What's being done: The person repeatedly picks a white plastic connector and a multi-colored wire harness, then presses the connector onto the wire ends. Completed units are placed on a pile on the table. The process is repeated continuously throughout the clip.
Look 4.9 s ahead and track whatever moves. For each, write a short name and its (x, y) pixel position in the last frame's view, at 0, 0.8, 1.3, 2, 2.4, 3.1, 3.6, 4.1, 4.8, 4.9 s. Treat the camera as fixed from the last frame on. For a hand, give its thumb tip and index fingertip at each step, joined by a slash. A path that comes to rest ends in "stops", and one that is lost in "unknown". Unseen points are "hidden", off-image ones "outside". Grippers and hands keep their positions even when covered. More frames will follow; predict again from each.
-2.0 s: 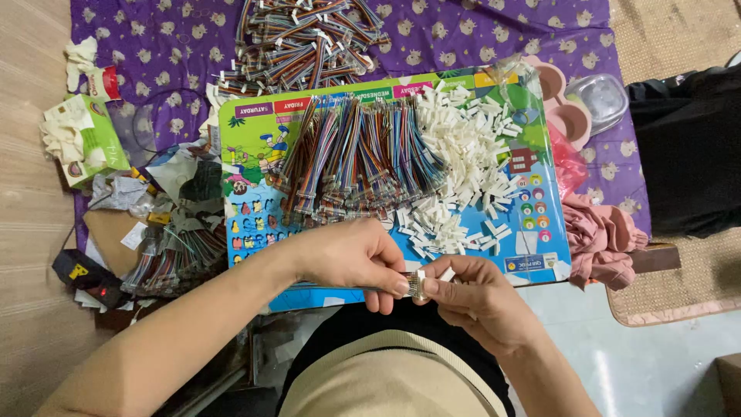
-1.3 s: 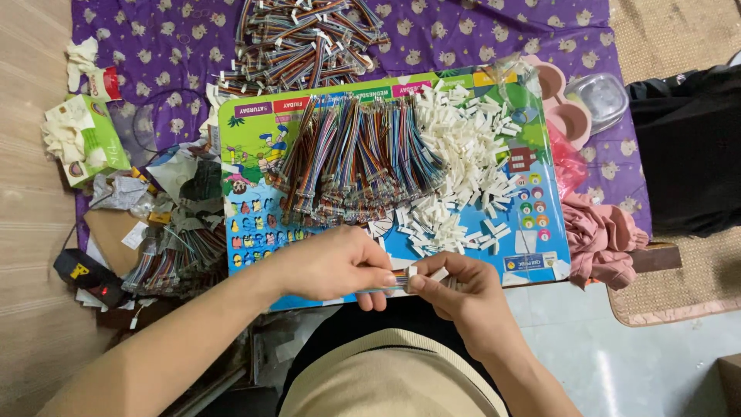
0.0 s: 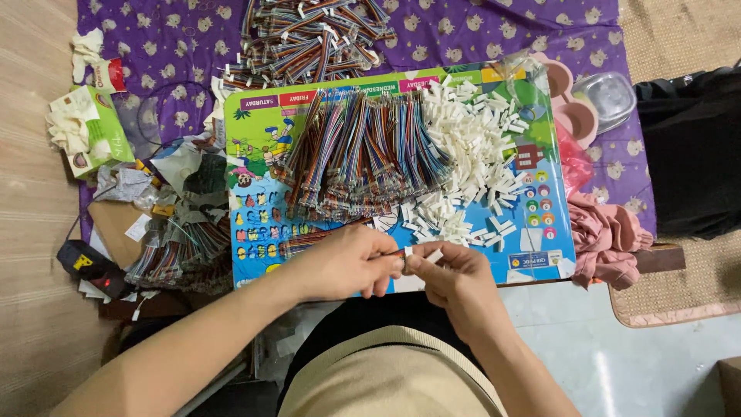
multi-colored wire harness: (353, 266) (336, 268) (336, 268) (336, 268) hidden hidden hidden hidden hidden hidden
multi-colored wire harness: hidden (383, 140) (408, 175) (376, 230) (390, 271) (388, 269) (386, 281) (387, 287) (378, 297) (385, 279)
white plastic connector: (408, 255) (381, 271) (381, 271) hidden hidden hidden hidden hidden hidden hidden
left hand: (401, 267)/(388, 282) (381, 117)/(384, 129) (419, 226)/(425, 234) (399, 180)/(410, 188) (431, 240)/(433, 248) (429, 238)/(425, 255) (431, 253)/(437, 253) (430, 259)/(433, 263) (439, 255)/(409, 279) (443, 252)/(436, 267)
right hand: (411, 260)/(414, 262) (434, 214)/(410, 220) (404, 239)/(413, 259) (412, 265)/(403, 279) (449, 207)/(449, 258) (456, 215)/(436, 237) (434, 217)/(425, 258) (439, 222)/(417, 235) (439, 229)/(420, 241) (449, 224)/(429, 241)

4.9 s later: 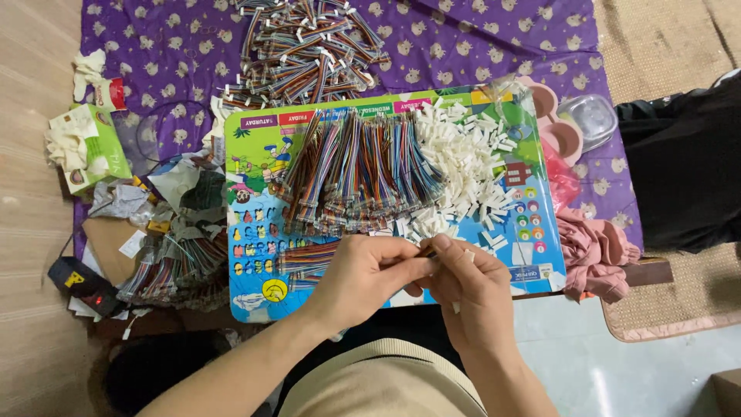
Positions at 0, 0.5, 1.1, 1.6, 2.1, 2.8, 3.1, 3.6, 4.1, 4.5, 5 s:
multi-colored wire harness: (380, 292) (368, 277) (364, 304) (343, 293) (344, 292) (342, 297) (349, 290) (358, 278) (350, 273) (331, 281) (331, 281)
white plastic connector: hidden hidden (410, 276) (418, 283) (418, 284) (409, 278) (412, 277) (417, 269) (401, 265) (375, 285) (375, 285)
left hand: (435, 265)/(428, 280) (410, 265)/(410, 287) (412, 306)/(410, 322) (399, 297)/(391, 311) (400, 296)/(391, 309) (401, 291)/(389, 305) (394, 286)/(382, 307) (396, 279)/(382, 296) (392, 273)/(375, 292) (380, 212)/(378, 205) (386, 198)/(382, 197)
right hand: (440, 238)/(422, 255) (436, 253)/(417, 239) (419, 286)/(405, 263) (426, 289)/(418, 281) (426, 291)/(419, 283) (408, 283)/(411, 288) (410, 285)/(411, 289) (419, 273)/(416, 273) (405, 268)/(400, 269) (431, 247)/(417, 259) (423, 238)/(410, 247)

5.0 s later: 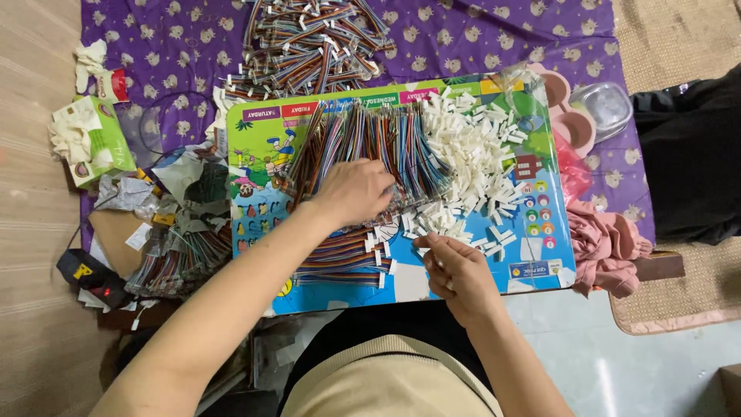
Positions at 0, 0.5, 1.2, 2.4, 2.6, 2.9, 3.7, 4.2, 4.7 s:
multi-colored wire harness: (376, 160) (429, 172) (398, 197) (382, 294) (387, 299) (388, 302) (383, 305) (383, 301) (369, 294)
left hand: (392, 191)/(388, 190) (411, 232)/(421, 222) (418, 247)/(430, 241) (419, 260)/(430, 259) (431, 269)/(436, 266) (437, 268)/(440, 267) (428, 267)/(427, 276) (426, 265)/(422, 276) (427, 263)/(425, 264)
right hand: (430, 233)/(417, 242) (423, 227)/(410, 243) (411, 249)/(420, 282) (445, 234)/(402, 229) (432, 228)/(423, 258) (436, 230)/(423, 251) (437, 262)/(408, 230) (435, 256)/(404, 224) (436, 229)/(414, 257)

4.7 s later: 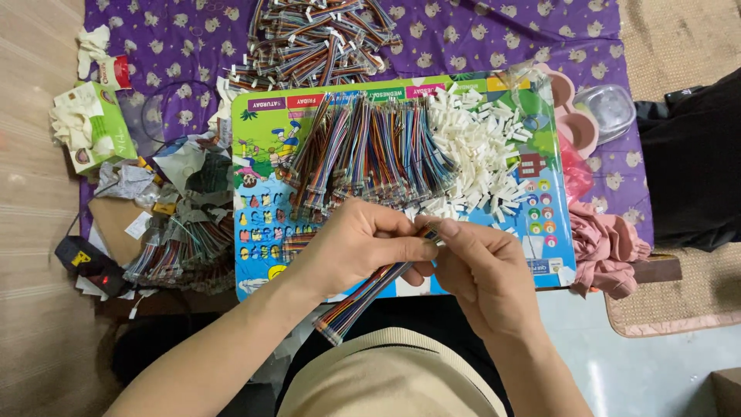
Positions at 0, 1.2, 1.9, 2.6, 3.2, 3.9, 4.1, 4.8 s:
multi-colored wire harness: (376, 285) (368, 281) (356, 282) (358, 281) (354, 279) (354, 269) (349, 279) (358, 279)
left hand: (436, 256)/(432, 257) (421, 273)/(421, 288) (421, 281)/(412, 295) (423, 282)/(414, 296) (418, 282)/(405, 291) (416, 271)/(402, 283) (412, 274)/(398, 288) (407, 271)/(393, 294)
right hand: (446, 221)/(423, 249) (431, 258)/(427, 256) (450, 270)/(439, 262) (450, 273)/(437, 264) (441, 276)/(432, 263) (429, 262)/(428, 263) (422, 270)/(423, 272) (420, 273)/(425, 278)

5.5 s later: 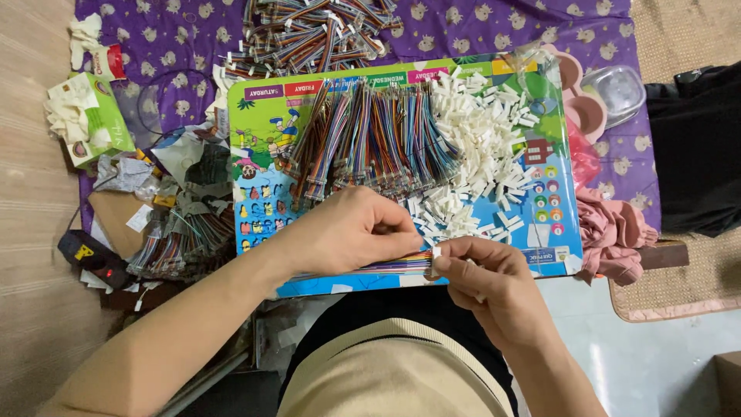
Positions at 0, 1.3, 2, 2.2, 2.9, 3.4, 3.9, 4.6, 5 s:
multi-colored wire harness: (365, 268) (379, 269) (371, 283) (375, 279) (356, 273) (350, 243) (342, 254) (344, 260) (344, 260)
multi-colored wire harness: hidden hidden hidden hidden hidden hidden hidden (326, 143) (355, 145)
white plastic connector: (437, 256) (437, 256) (431, 265) (430, 265) (415, 261) (427, 247) (399, 252) (387, 264) (387, 264)
left hand: (419, 243)/(404, 259) (417, 246)/(408, 262) (418, 266)/(398, 288) (408, 275)/(391, 293) (406, 270)/(383, 288) (403, 250)/(407, 250) (391, 255)/(391, 255) (337, 176)/(319, 174) (373, 180)/(370, 193)
right hand: (439, 262)/(435, 264) (437, 264)/(437, 265) (424, 269)/(435, 278) (430, 270)/(428, 267) (419, 266)/(419, 268) (429, 250)/(430, 251) (423, 250)/(420, 255) (446, 222)/(430, 227) (393, 197)/(369, 209)

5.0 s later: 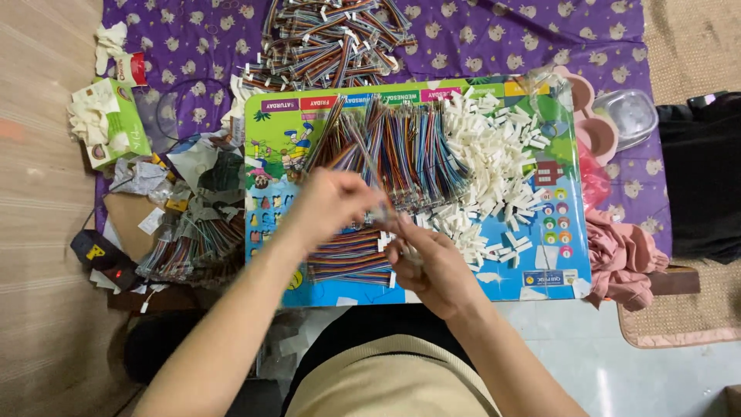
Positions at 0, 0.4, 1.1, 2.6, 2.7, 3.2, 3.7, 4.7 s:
multi-colored wire harness: (366, 162) (401, 195) (409, 224) (405, 303) (405, 302) (403, 297) (378, 293) (365, 290)
white plastic connector: hidden hidden hidden hidden hidden hidden (451, 251) (444, 280)
left hand: (381, 197)/(378, 209) (414, 229)/(428, 239) (422, 195)/(429, 205) (454, 270)/(456, 274) (454, 272)/(453, 276) (457, 264)/(460, 271) (436, 272)/(432, 285) (429, 293)/(418, 307)
right hand: (401, 215)/(376, 225) (422, 251)/(403, 261) (412, 288)/(422, 316) (468, 227)/(454, 284) (481, 232)/(463, 289) (456, 234)/(440, 243) (456, 259)/(443, 234) (453, 286)/(444, 277)

